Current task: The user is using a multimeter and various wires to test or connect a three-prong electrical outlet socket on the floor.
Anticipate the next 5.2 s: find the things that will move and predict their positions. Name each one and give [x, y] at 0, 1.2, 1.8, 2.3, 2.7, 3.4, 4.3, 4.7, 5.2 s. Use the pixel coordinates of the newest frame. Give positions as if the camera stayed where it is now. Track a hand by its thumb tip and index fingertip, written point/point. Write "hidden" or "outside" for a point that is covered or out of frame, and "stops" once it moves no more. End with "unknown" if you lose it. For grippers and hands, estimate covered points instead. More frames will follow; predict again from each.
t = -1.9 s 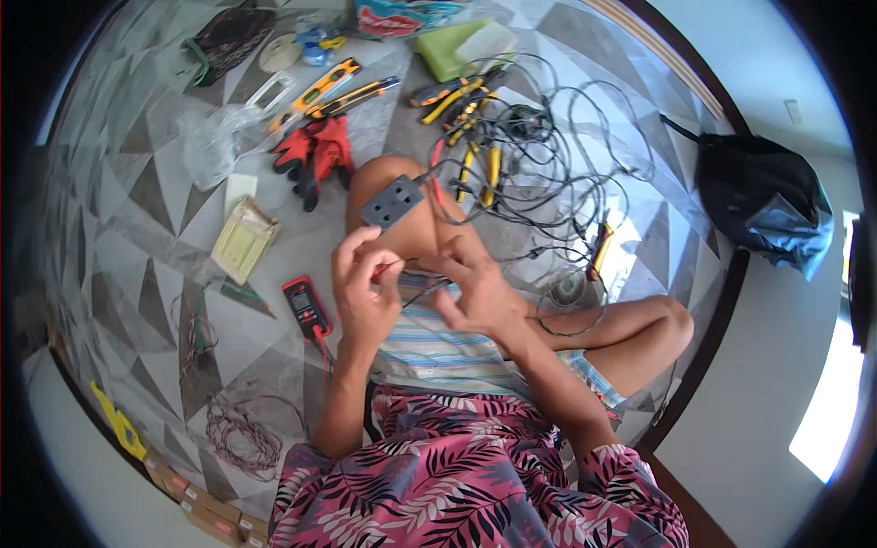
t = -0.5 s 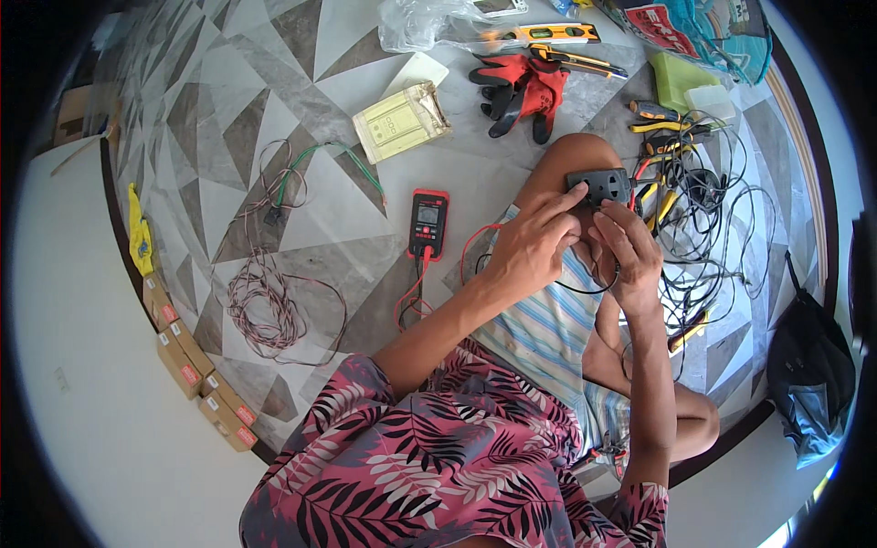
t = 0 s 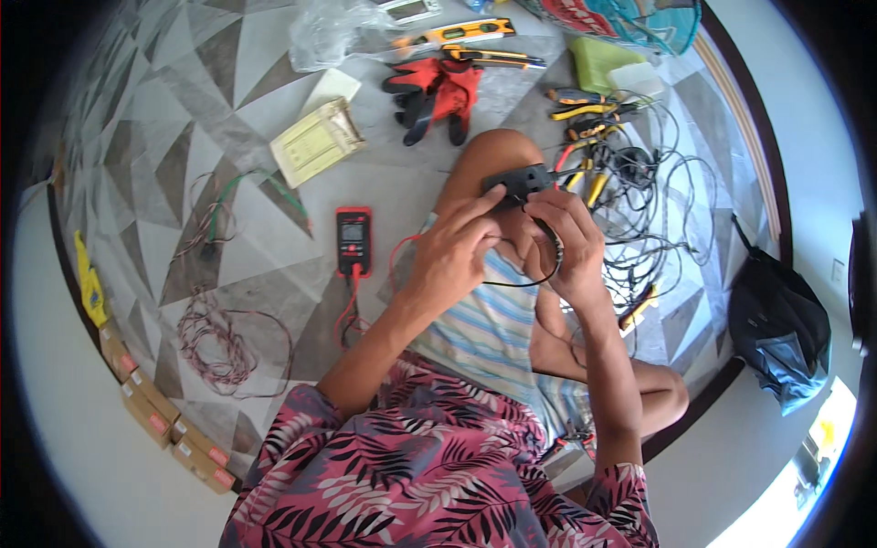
black multimeter probe: [532, 212] [541, 172] [540, 172] [543, 173] [553, 176] [580, 172] [567, 170] stops
right hand: [523, 226]/[532, 208] [528, 176]/[536, 175] [527, 179]/[533, 177] [528, 178]/[534, 176] [525, 175]/[531, 171] [560, 168]/[563, 168] [553, 168]/[555, 169] stops

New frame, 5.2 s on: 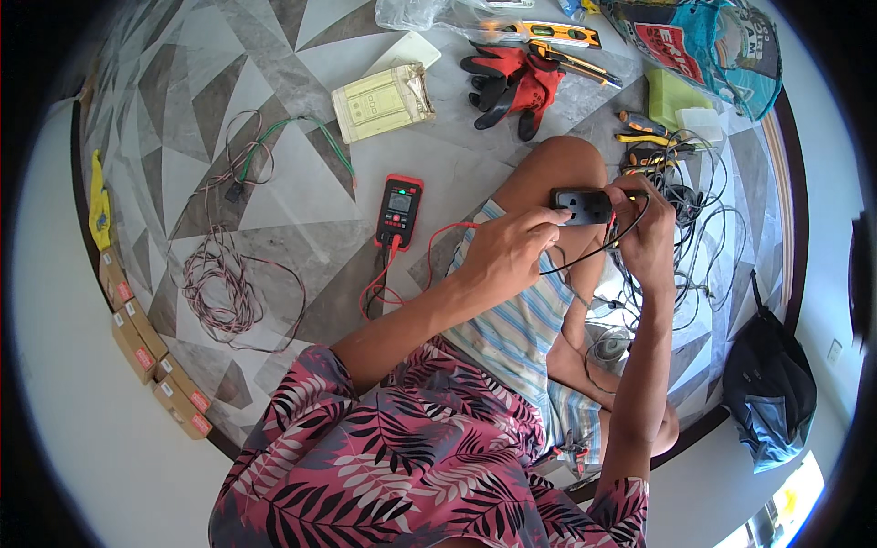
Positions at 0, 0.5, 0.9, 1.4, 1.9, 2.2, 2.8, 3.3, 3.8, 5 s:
black multimeter probe: [630, 195] [631, 195] [628, 193] [628, 192] [628, 193] [627, 193] [633, 193] [628, 195] [627, 193] [547, 275]
long black cord with stripped end: [560, 258] [562, 257] [561, 259] [561, 258] [561, 256] [560, 256] [562, 255] [560, 255] [561, 258] [538, 236]
left hand: [536, 245]/[551, 237] [538, 244]/[561, 223] [543, 242]/[550, 237] [541, 242]/[550, 236] [541, 243]/[551, 237] [539, 242]/[550, 236] [541, 243]/[552, 235] [540, 242]/[551, 236] [540, 243]/[551, 236] [517, 223]/[518, 208]
right hand: [613, 191]/[615, 192] [613, 191]/[616, 191] [614, 190]/[616, 190] [612, 193]/[614, 190] [611, 192]/[614, 191] [610, 191]/[614, 192] [615, 189]/[618, 190] [612, 192]/[615, 193] [610, 192]/[615, 191] [543, 269]/[540, 260]

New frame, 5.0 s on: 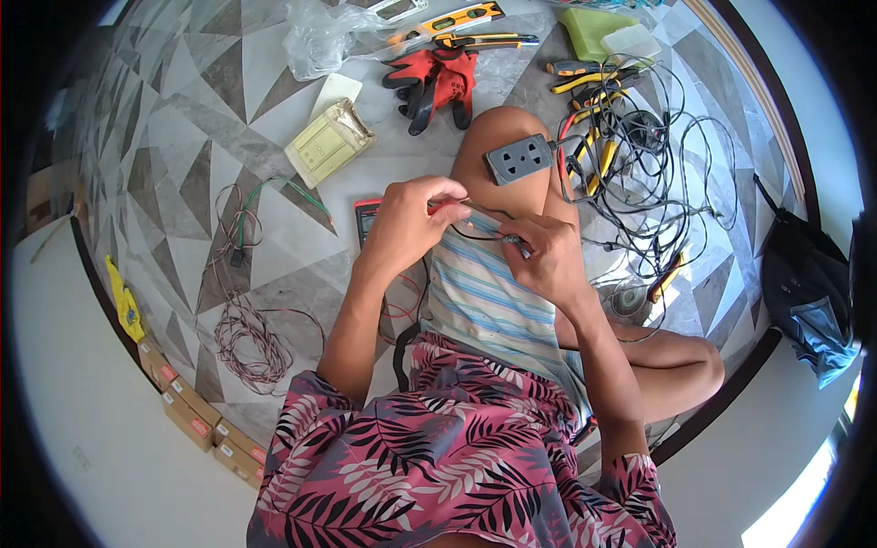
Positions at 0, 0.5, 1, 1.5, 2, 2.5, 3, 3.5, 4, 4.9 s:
red multimeter probe: [441, 203] [434, 213] [442, 226] [447, 226] [460, 236] [454, 235] [464, 222] hidden hidden hidden
black multimeter probe: [521, 247] [528, 246] [527, 244] [523, 247] [527, 249] [522, 250] [542, 245] [562, 245] [581, 245] [532, 201]
long black cord with stripped end: [496, 212] [508, 205] [509, 204] [506, 209] [508, 208] [506, 216] [518, 214] [512, 233] [519, 244] hidden
left hand: [469, 207]/[466, 192] [457, 218]/[459, 207] [468, 233]/[464, 221] [472, 231]/[468, 215] [481, 241]/[470, 226] [482, 231]/[472, 216] [481, 232]/[488, 226] [488, 251]/[497, 245] [472, 227]/[484, 218] [469, 234]/[488, 218]
right hand: [515, 242]/[509, 234] [515, 242]/[506, 230] [513, 242]/[505, 229] [509, 246]/[507, 235] [513, 243]/[509, 233] [510, 250]/[508, 241] [538, 231]/[534, 210] [508, 246]/[500, 228] [563, 244]/[562, 218] [532, 218]/[535, 201]

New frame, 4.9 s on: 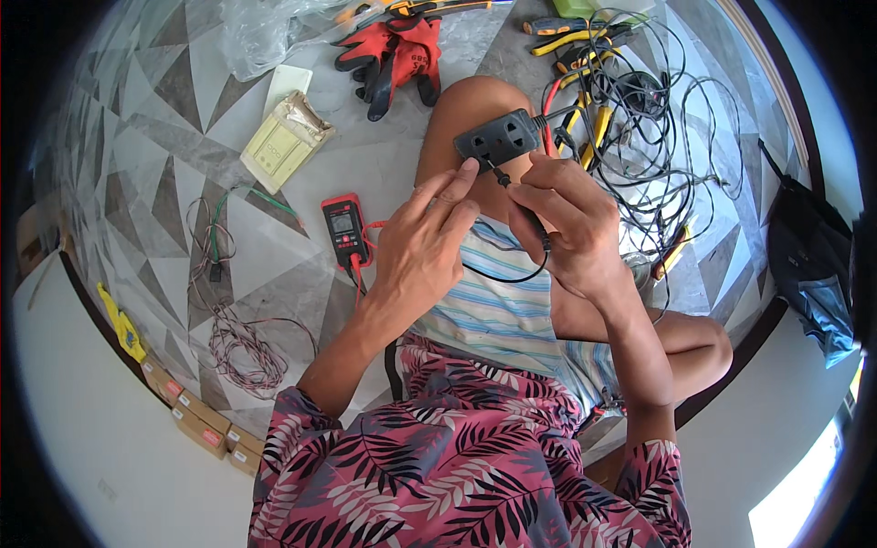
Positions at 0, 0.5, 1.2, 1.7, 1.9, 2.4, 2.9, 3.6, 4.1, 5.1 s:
black multimeter probe: [514, 192] [515, 174] [508, 174] [509, 173] [508, 173] [519, 183] hidden hidden hidden [499, 184]
left hand: [446, 230]/[465, 211] [462, 233]/[476, 206] [469, 228]/[481, 197] [470, 227]/[480, 198] [471, 228]/[479, 197] [475, 223]/[483, 199] [470, 226]/[479, 205] [445, 218]/[465, 185] [454, 229]/[467, 207] [456, 222]/[467, 206]
right hand: [516, 209]/[517, 193] [517, 196]/[514, 174] [508, 186]/[509, 175] [508, 187]/[509, 175] [506, 188]/[505, 174] [510, 178]/[511, 169] [510, 204]/[516, 182] [494, 200]/[491, 178] [501, 211]/[498, 176] [500, 210]/[497, 174]

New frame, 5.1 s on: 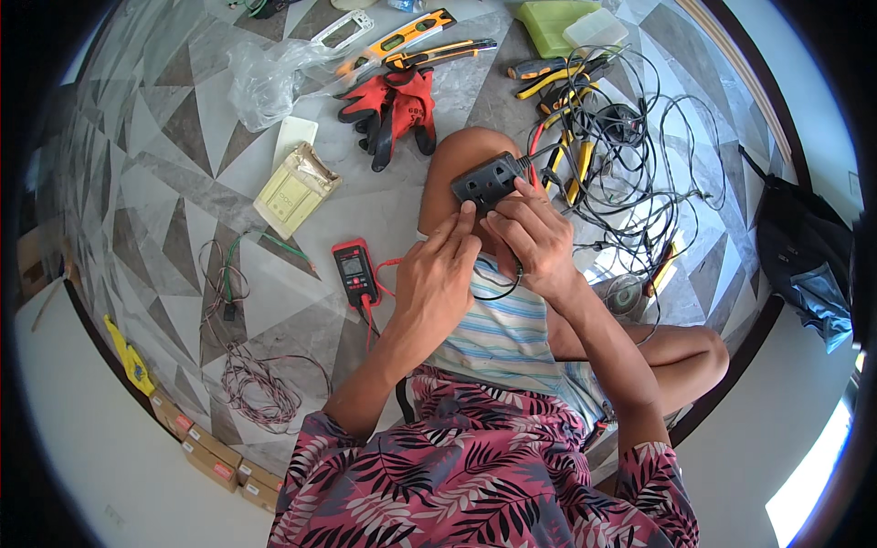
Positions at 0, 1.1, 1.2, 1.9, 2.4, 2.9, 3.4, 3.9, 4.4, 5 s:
red multimeter probe: hidden hidden hidden hidden hidden hidden hidden [377, 252] [426, 264] [439, 265]
black multimeter probe: [493, 226] [530, 222] [529, 211] [532, 214] [535, 216] [519, 279] [520, 269] [516, 275] [515, 277] [541, 280]
left hand: [457, 262]/[466, 247] [465, 264]/[470, 245] [473, 260]/[474, 242] [468, 262]/[476, 246] [468, 263]/[472, 247] [456, 251]/[454, 250] [447, 262]/[446, 259] [400, 261]/[395, 247] [455, 258]/[450, 245] [461, 251]/[457, 251]
right hand: [495, 249]/[490, 218] [523, 226]/[517, 200] [526, 226]/[524, 200] unknown

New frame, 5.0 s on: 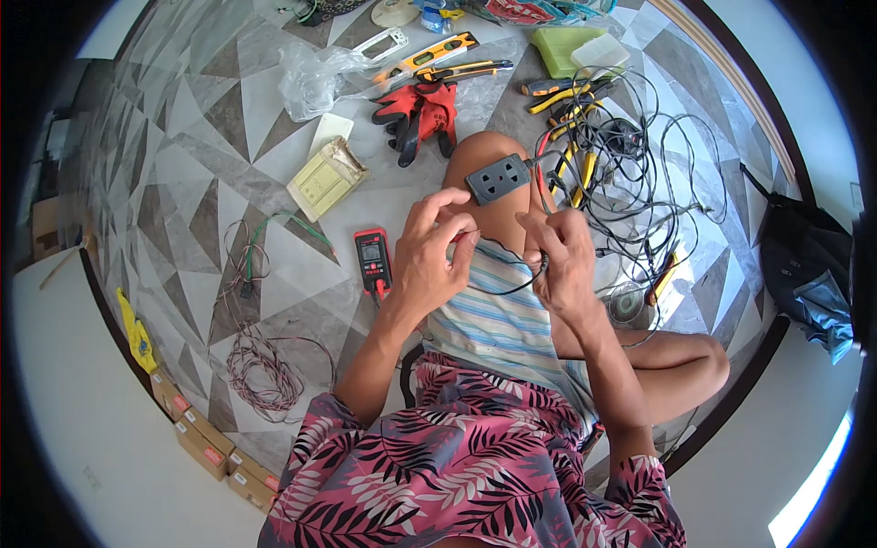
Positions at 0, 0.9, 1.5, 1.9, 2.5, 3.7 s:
red multimeter probe: [452, 244] hidden hidden hidden hidden [404, 286]
black multimeter probe: [543, 260] [514, 205] [511, 202] [539, 200] [533, 200] hidden
left hand: [472, 233]/[469, 232] [473, 228]/[472, 223] [470, 225]/[470, 220] [471, 226]/[469, 222] [469, 224]/[468, 220] [409, 284]/[409, 275]
right hand: [527, 238]/[524, 215] [508, 204]/[506, 190] [504, 208]/[504, 193] [528, 194]/[529, 182] [522, 195]/[525, 183] [473, 348]/[470, 317]

